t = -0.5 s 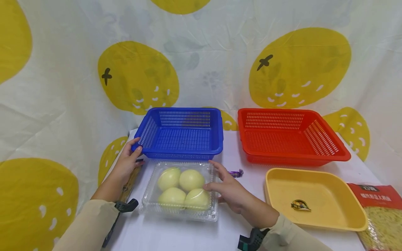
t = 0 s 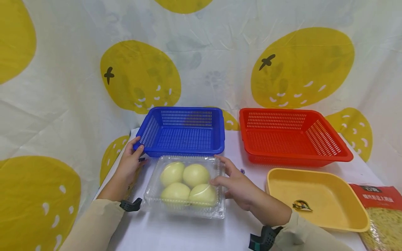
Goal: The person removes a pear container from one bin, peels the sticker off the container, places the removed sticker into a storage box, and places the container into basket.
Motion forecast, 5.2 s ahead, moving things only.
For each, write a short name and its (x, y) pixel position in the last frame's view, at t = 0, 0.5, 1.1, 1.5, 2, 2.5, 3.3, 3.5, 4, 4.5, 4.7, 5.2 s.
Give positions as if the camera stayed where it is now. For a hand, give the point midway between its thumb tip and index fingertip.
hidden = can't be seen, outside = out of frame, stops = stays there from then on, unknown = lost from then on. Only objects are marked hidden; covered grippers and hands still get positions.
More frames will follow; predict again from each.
clear plastic container of pears: (187, 185) (191, 177) (192, 157) (194, 145) (189, 131) (188, 125) (182, 128) (182, 131) (181, 131) (179, 127) (178, 127) (174, 126)
right hand: (217, 169) (223, 159) (225, 140) (227, 129) (220, 115) (216, 111) (208, 117) (206, 119) (203, 118) (202, 114) stops

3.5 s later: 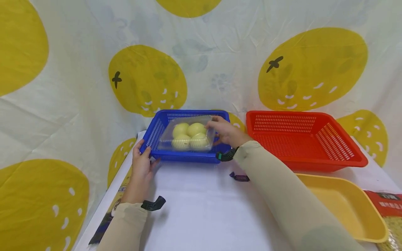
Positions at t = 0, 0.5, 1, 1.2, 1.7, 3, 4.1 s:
clear plastic container of pears: (188, 134) (187, 134) (185, 131) (184, 130) (180, 129) (180, 133) hidden

